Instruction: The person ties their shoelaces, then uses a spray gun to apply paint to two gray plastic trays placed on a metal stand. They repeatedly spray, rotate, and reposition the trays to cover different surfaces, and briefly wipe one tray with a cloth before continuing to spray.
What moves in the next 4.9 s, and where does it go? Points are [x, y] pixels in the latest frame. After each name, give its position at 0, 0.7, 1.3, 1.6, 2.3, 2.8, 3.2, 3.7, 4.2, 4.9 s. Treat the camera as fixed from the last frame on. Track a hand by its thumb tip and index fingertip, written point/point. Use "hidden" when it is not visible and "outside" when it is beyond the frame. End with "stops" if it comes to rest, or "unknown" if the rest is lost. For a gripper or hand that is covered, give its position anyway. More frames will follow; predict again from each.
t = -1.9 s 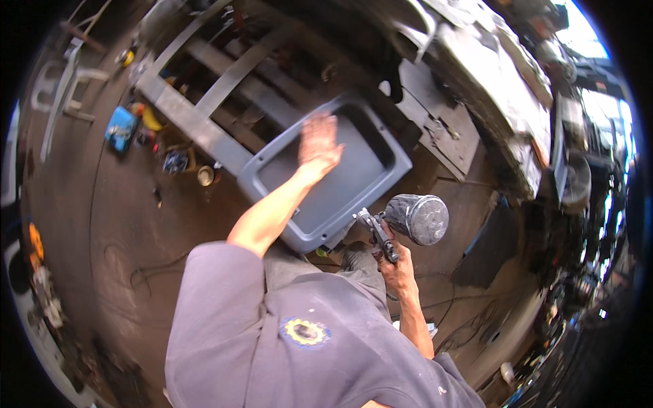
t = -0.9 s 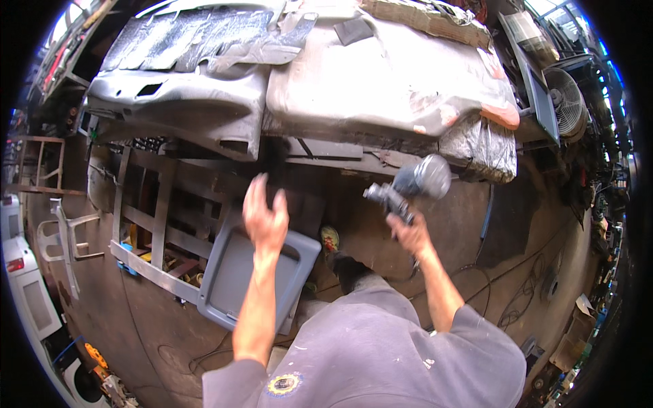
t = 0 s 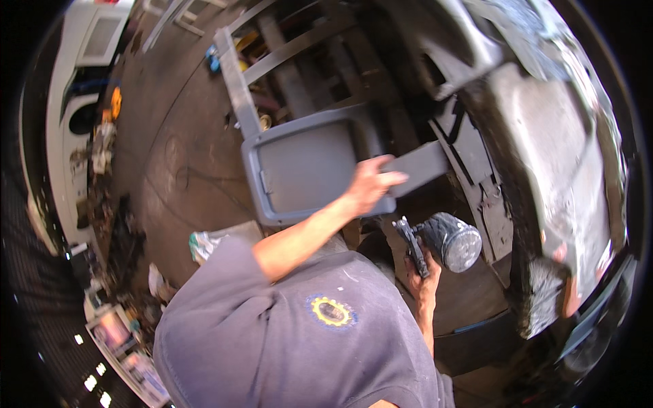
paint spray gun with cup: [434, 242] [418, 187] [390, 184] [392, 181] [403, 185] [408, 178] [409, 180] [401, 174] stops
dark gray sandpaper sheet: [416, 168] [411, 275] [270, 177] [284, 170] [312, 162] [258, 122] [305, 179] [303, 201] [294, 208] [296, 202]
left hand: [409, 182]/[398, 162] [400, 269]/[417, 237] [285, 193]/[273, 171] [318, 172]/[297, 156] [342, 169]/[332, 150] [286, 129]/[278, 109] [331, 180]/[307, 170] [330, 201]/[300, 191] [325, 214]/[303, 198] [315, 191]/[288, 196]
right hand: [408, 263]/[419, 244] [392, 220]/[395, 200] [371, 215]/[374, 194] [376, 207]/[378, 189] [386, 211]/[385, 199] [386, 203]/[389, 188] [391, 202]/[390, 191] [385, 200]/[385, 187] stops

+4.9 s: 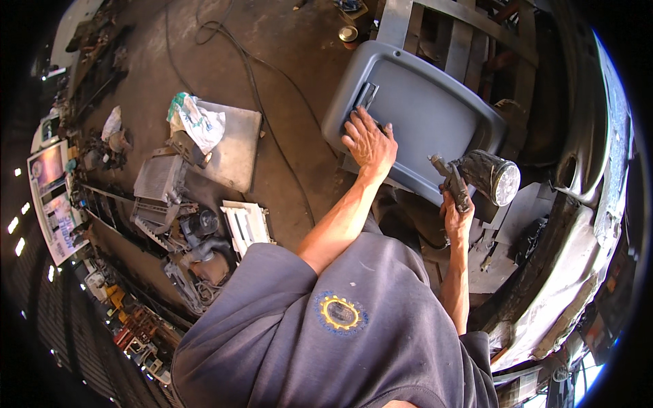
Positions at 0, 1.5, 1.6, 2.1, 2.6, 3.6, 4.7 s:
paint spray gun with cup: [471, 181] [465, 171] [464, 171] [461, 171] [462, 170] [463, 171] [462, 251]
dark gray sandpaper sheet: [369, 124] [378, 138] [372, 141] [383, 147] [360, 136] [420, 165] [428, 144]
left hand: [387, 127]/[357, 110] [393, 153]/[371, 125] [386, 150]/[363, 126] [399, 151]/[379, 130] [380, 147]/[363, 124] [416, 168]/[407, 149] [416, 161]/[441, 148]
right hand: [445, 190]/[452, 176] [445, 184]/[443, 181] [444, 184]/[442, 181] [439, 186]/[440, 174] [441, 183]/[439, 175] [439, 186]/[444, 170] [438, 260]/[443, 251]

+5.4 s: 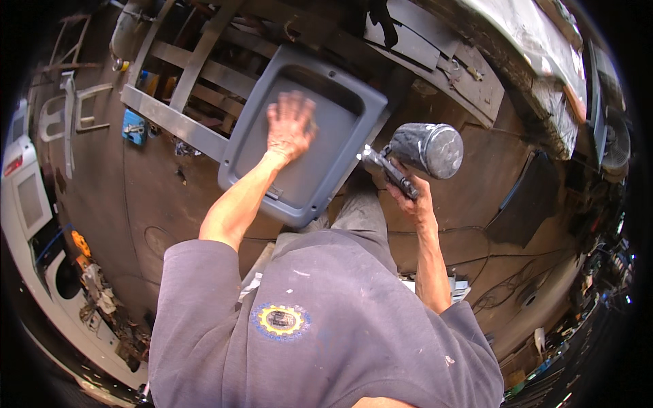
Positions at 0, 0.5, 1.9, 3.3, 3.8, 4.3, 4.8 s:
paint spray gun with cup: [408, 158] [388, 182] [387, 186] [353, 232] [358, 227] [389, 213] [399, 237]
dark gray sandpaper sheet: [295, 112] [274, 183] hidden hidden hidden hidden hidden
left hand: [319, 137]/[322, 110] [263, 189]/[263, 174] [392, 210]/[372, 164] [354, 257]/[333, 220] [324, 244]/[308, 215] [397, 266]/[405, 260] [398, 280]/[402, 276]
right hand: [388, 185]/[392, 161] [371, 212]/[372, 185] [378, 231]/[373, 206] [348, 272]/[346, 248] [350, 268]/[348, 238] [359, 268]/[356, 252] [358, 278]/[359, 260]

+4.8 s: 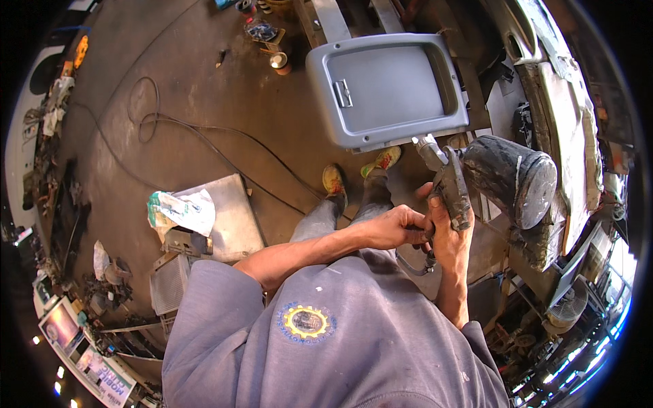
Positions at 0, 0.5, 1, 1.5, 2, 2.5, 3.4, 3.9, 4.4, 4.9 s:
paint spray gun with cup: [480, 182] [469, 178] [444, 184] [446, 191] [450, 198] [444, 197] [439, 86] [515, 106] [451, 108] [495, 129]
left hand: [428, 242]/[432, 242] [426, 245]/[423, 240] [413, 251]/[423, 223] [414, 249]/[420, 242] [411, 255]/[416, 254] [406, 254]/[414, 249] [385, 216]/[389, 194] [467, 192]/[468, 165] [436, 222]/[438, 198] [435, 222]/[437, 190]
right hand: [432, 195]/[430, 185] [421, 189]/[423, 175] [396, 219]/[411, 172] [397, 218]/[418, 175] [399, 223]/[423, 180] [393, 226]/[411, 183] [396, 111]/[401, 112] [484, 102]/[478, 120] [413, 134]/[416, 123] [459, 142]/[459, 142]

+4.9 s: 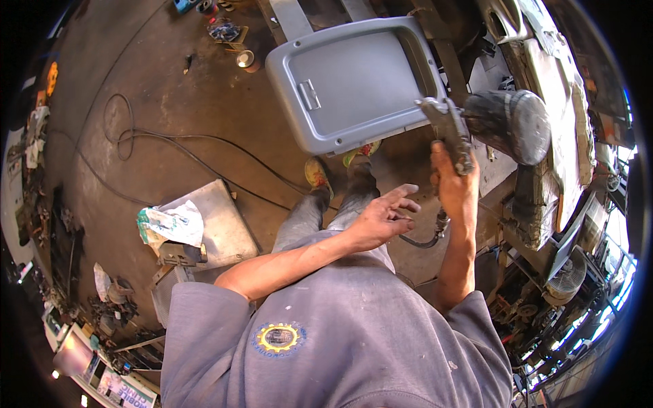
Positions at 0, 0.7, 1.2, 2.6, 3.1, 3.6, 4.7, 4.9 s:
paint spray gun with cup: [477, 125] [443, 158] [512, 168] [504, 173] [482, 204] [489, 224] [556, 179] [551, 145]
left hand: [415, 226]/[416, 190] [423, 251]/[431, 241] [457, 240]/[466, 225] [295, 218]/[292, 204] [334, 231]/[337, 218] [432, 282]/[436, 286] [348, 158]/[341, 149] [277, 112]/[271, 106]
right hand: [435, 143]/[437, 141] [401, 201]/[407, 161] [470, 171]/[473, 174] [471, 203]/[472, 197] [438, 238]/[453, 207] [450, 243]/[450, 231] [538, 191]/[529, 187] [541, 168]/[535, 166]

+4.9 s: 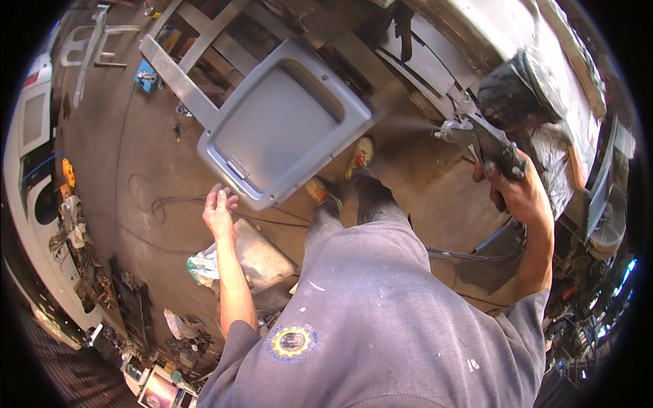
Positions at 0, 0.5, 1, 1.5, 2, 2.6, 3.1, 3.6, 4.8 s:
paint spray gun with cup: [498, 117] outside outside [231, 14] [187, 121] [129, 135] [137, 148] [161, 74] [223, 31]
left hand: [222, 192]/[220, 184] [225, 238]/[220, 234] [258, 256]/[254, 253] [221, 223]/[221, 217] [196, 189]/[199, 179] [123, 142]/[139, 135] [131, 143]/[147, 131] [152, 76]/[160, 80] [209, 31]/[223, 34]
right hand: [482, 163]/[481, 155] [419, 34]/[417, 30] [392, 16]/[391, 8] [222, 39]/[256, 35] [180, 169]/[193, 143] [126, 214]/[126, 188] [144, 212]/[160, 196] [149, 210]/[169, 202] [151, 211]/[171, 208]

